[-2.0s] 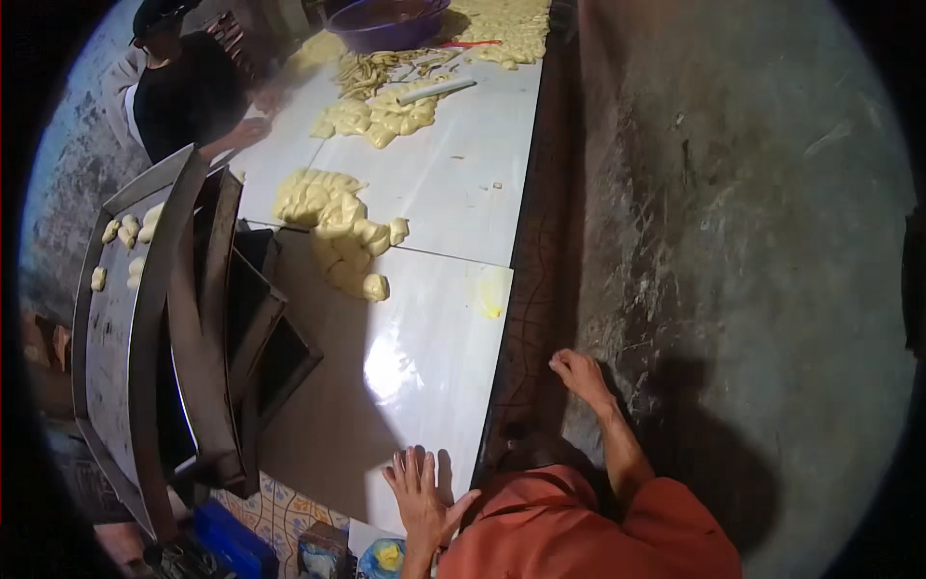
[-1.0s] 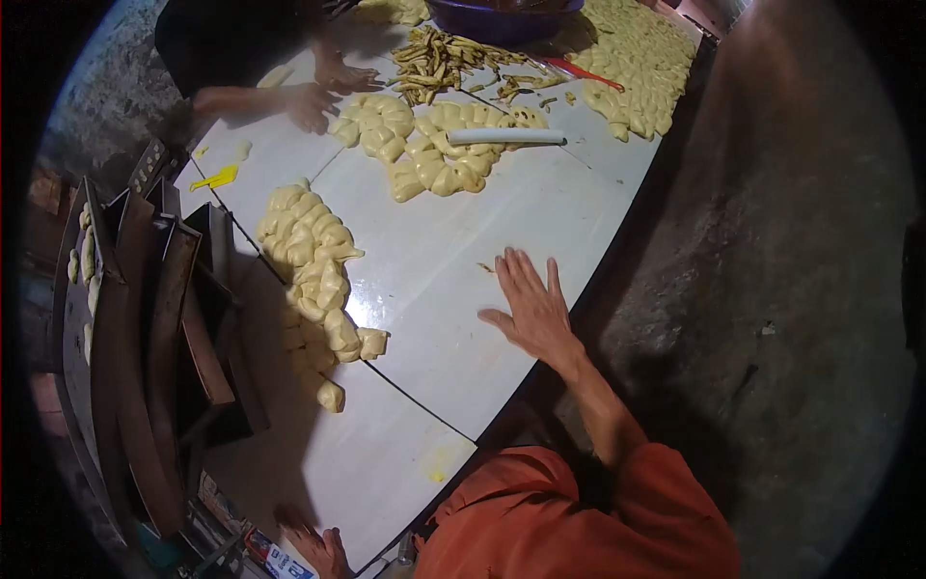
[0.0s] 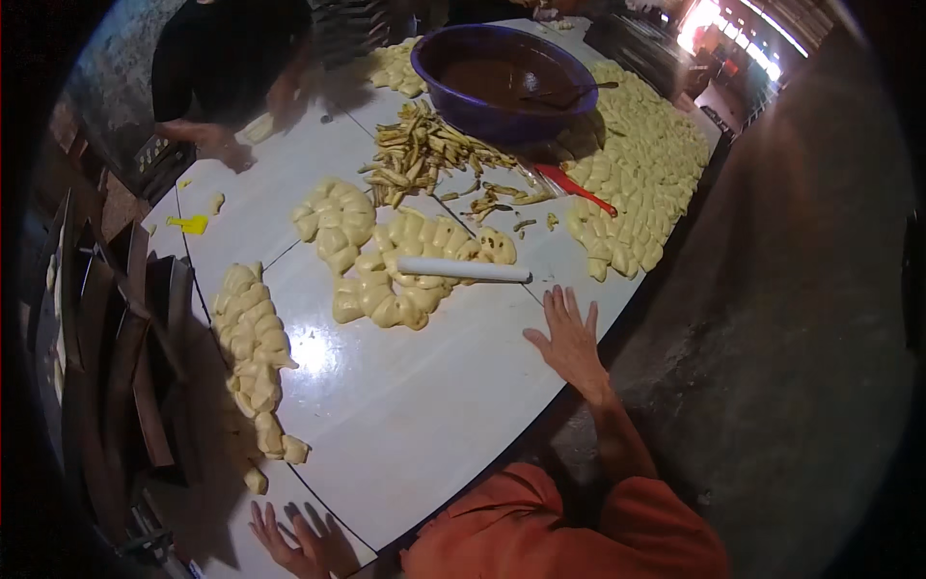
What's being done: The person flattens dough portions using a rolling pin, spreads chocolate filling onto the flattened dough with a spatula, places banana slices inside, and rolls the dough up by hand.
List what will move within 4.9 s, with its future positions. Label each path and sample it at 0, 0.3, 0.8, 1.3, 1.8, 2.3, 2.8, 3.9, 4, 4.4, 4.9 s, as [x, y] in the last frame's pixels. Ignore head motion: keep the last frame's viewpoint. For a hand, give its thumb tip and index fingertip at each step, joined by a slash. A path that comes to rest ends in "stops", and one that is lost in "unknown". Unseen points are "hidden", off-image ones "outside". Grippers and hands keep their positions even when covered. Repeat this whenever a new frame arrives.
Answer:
pale dough portion: [294, 450] [294, 450] [294, 450] [294, 450] [299, 447] [319, 422] [410, 396] outside outside [354, 489] [411, 437]
left hand: [305, 517]/[275, 502] [384, 455]/[368, 440] [434, 429]/[416, 419] [299, 463]/[272, 459] [268, 446]/[267, 442] [299, 444]/[280, 424] [355, 435]/[315, 419] outside outside [351, 490]/[323, 475] [419, 457]/[381, 439]
right hand: [534, 325]/[555, 291] [550, 306]/[550, 300] [522, 282]/[521, 265] [500, 293]/[497, 273] [308, 449]/[303, 430] [321, 426]/[322, 419] [405, 387]/[402, 381] [405, 541]/[358, 513] [423, 491]/[383, 447] [434, 450]/[409, 409] [412, 426]/[403, 415]

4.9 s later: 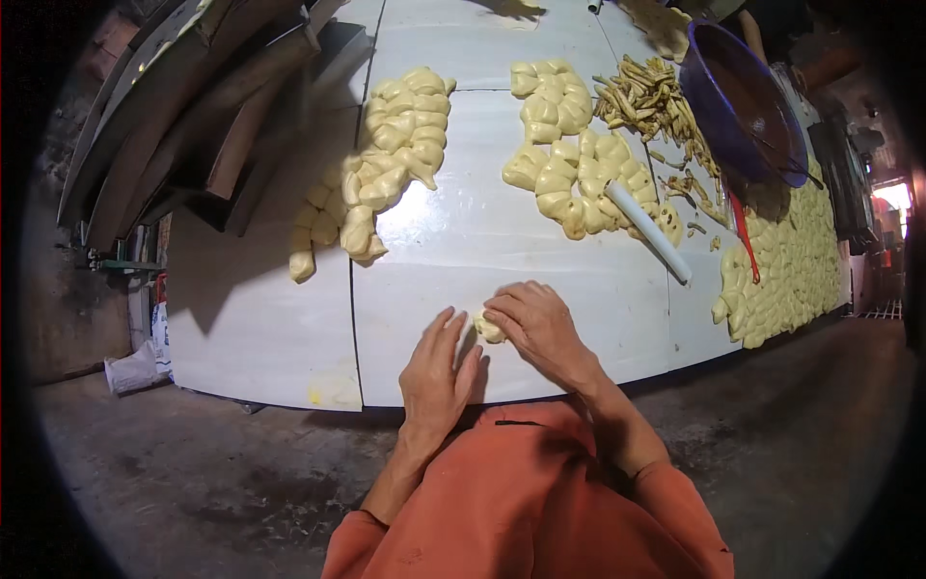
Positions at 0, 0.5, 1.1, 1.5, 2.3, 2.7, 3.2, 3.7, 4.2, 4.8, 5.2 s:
white rolling pin: [648, 232] [648, 232] [648, 232] [643, 223] [480, 258] [485, 295] [487, 297] [468, 251] [492, 306] [490, 319] [480, 263]
pale dough portion: [491, 326] [487, 317] [478, 320] [487, 318] [485, 300] [488, 308] [486, 307] [480, 299] [488, 294] [487, 304] [486, 309]
left hand: [480, 348]/[460, 308] [498, 381]/[478, 326] [493, 370]/[468, 319] [503, 378]/[478, 326] [449, 218]/[430, 179] [477, 263]/[458, 207] [473, 285]/[451, 236] [448, 206]/[433, 166] [476, 293]/[460, 249] [482, 336]/[456, 288] [459, 228]/[437, 188]
right hand: [496, 316]/[494, 301] [494, 379]/[491, 316] [495, 358]/[494, 311] [652, 249]/[664, 226] [502, 217]/[510, 177] [504, 289]/[507, 257] [502, 311]/[500, 280] [490, 226]/[496, 186] [506, 307]/[504, 263] [515, 325]/[508, 289] [509, 276]/[502, 243]

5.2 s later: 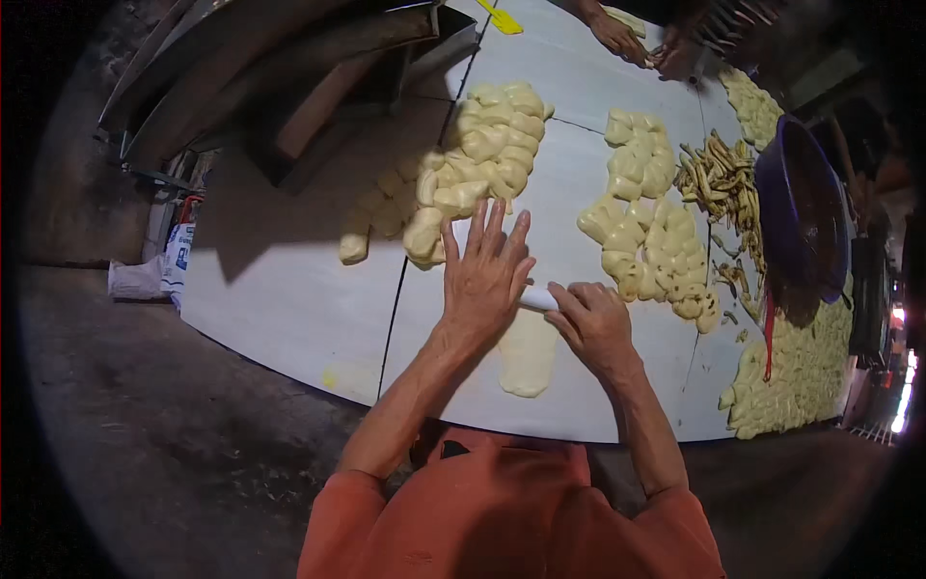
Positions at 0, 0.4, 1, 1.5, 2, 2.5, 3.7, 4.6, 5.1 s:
white rolling pin: [532, 297] [599, 276] [599, 276] [599, 276] [599, 276] [599, 276] [610, 373] [621, 335] [608, 400]
pale dough portion: [422, 234] [416, 236] [438, 258] [522, 276] [596, 346] [615, 370] [609, 367] [616, 362] [606, 357]
left hand: [523, 258]/[515, 212] [425, 237]/[409, 219] [419, 273]/[408, 222] [425, 266]/[421, 227] [492, 318]/[485, 272] [599, 412]/[608, 373] [583, 389]/[579, 348] [608, 305]/[602, 243] [591, 405]/[592, 364]
right hand: [554, 315]/[557, 282] [534, 285]/[540, 263] [454, 248]/[440, 248] [522, 266]/[515, 265] [597, 352]/[608, 333] [602, 399]/[614, 353] [638, 382]/[641, 354] [625, 351]/[634, 321] [612, 408]/[620, 380]

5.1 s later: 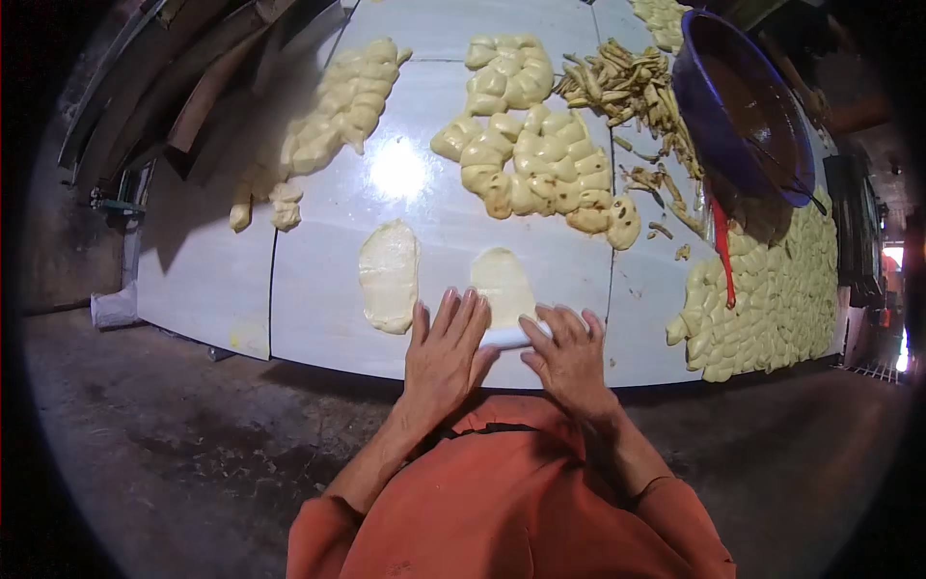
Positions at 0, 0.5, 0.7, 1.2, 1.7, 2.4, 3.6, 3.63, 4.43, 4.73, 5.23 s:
white rolling pin: [503, 337] [501, 306] [502, 276] [497, 234] [589, 254] stops
red spatula: [722, 248] [722, 248] [722, 248] [722, 248] [722, 248] [718, 241] [735, 150] [735, 151] [729, 170] [578, 281] [538, 295]
left hand: [492, 347]/[482, 298] [483, 306]/[463, 260] [477, 242]/[459, 199] [471, 172]/[454, 126] [503, 290]/[487, 230] [481, 320]/[453, 269] [472, 369]/[454, 330] [471, 369]/[455, 330] [473, 366]/[460, 329] [487, 363]/[473, 325] [493, 368]/[483, 327]
right hand: [525, 351]/[523, 316] [519, 304]/[525, 260] [525, 246]/[541, 203] [524, 260]/[526, 219] [488, 286]/[501, 232] [719, 260]/[733, 255] [744, 154]/[740, 150] [744, 153]/[739, 152] [742, 175]/[731, 172] [612, 280]/[605, 269] [568, 308]/[571, 294]

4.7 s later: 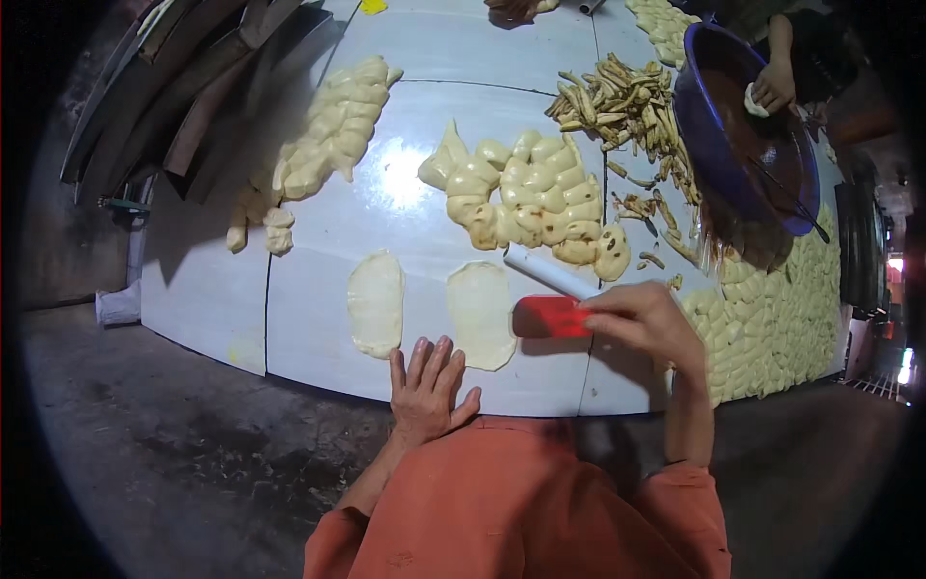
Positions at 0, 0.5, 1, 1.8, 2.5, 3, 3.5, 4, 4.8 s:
red spatula: [561, 317] [517, 328] [517, 336] [731, 218] [746, 169] [758, 172] [533, 267] [397, 303] [397, 322]
left hand: [473, 386]/[460, 350] [479, 391]/[470, 352] [473, 388]/[473, 355] [477, 393]/[476, 368] [469, 393]/[465, 372] [473, 390]/[466, 366] [411, 373]/[384, 343] [413, 381]/[404, 354] [406, 377]/[400, 353]
right hand: [596, 317]/[590, 305] [552, 340]/[555, 327] [553, 351]/[555, 340] [726, 236]/[719, 228] [745, 175]/[741, 174] [757, 178]/[748, 178] [574, 263]/[566, 251] [448, 312]/[434, 297] [441, 336]/[437, 320]

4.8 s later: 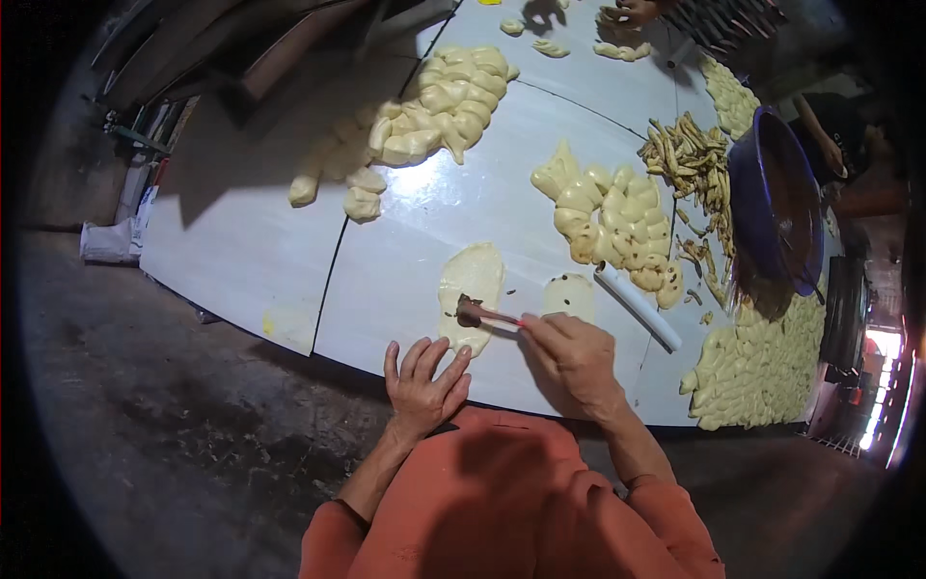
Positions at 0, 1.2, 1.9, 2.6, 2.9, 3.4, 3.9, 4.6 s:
red spatula: [492, 316] [803, 282] [762, 332] stops
banana slice: hidden hidden hidden hidden hidden [725, 261] [664, 320] [555, 345]
left hand: [462, 373]/[466, 347] [420, 359]/[425, 332] [414, 369]/[415, 342] [418, 371]/[408, 337] [420, 371]/[414, 337] [421, 371]/[415, 338] [468, 368]/[464, 340] [532, 370]/[538, 357]
right hand: [527, 334]/[527, 318] [787, 307]/[792, 295] [725, 272]/[732, 266] [716, 253]/[718, 245] [712, 252]/[717, 244] [734, 247]/[730, 243] [672, 308]/[673, 302] [563, 346]/[568, 334]

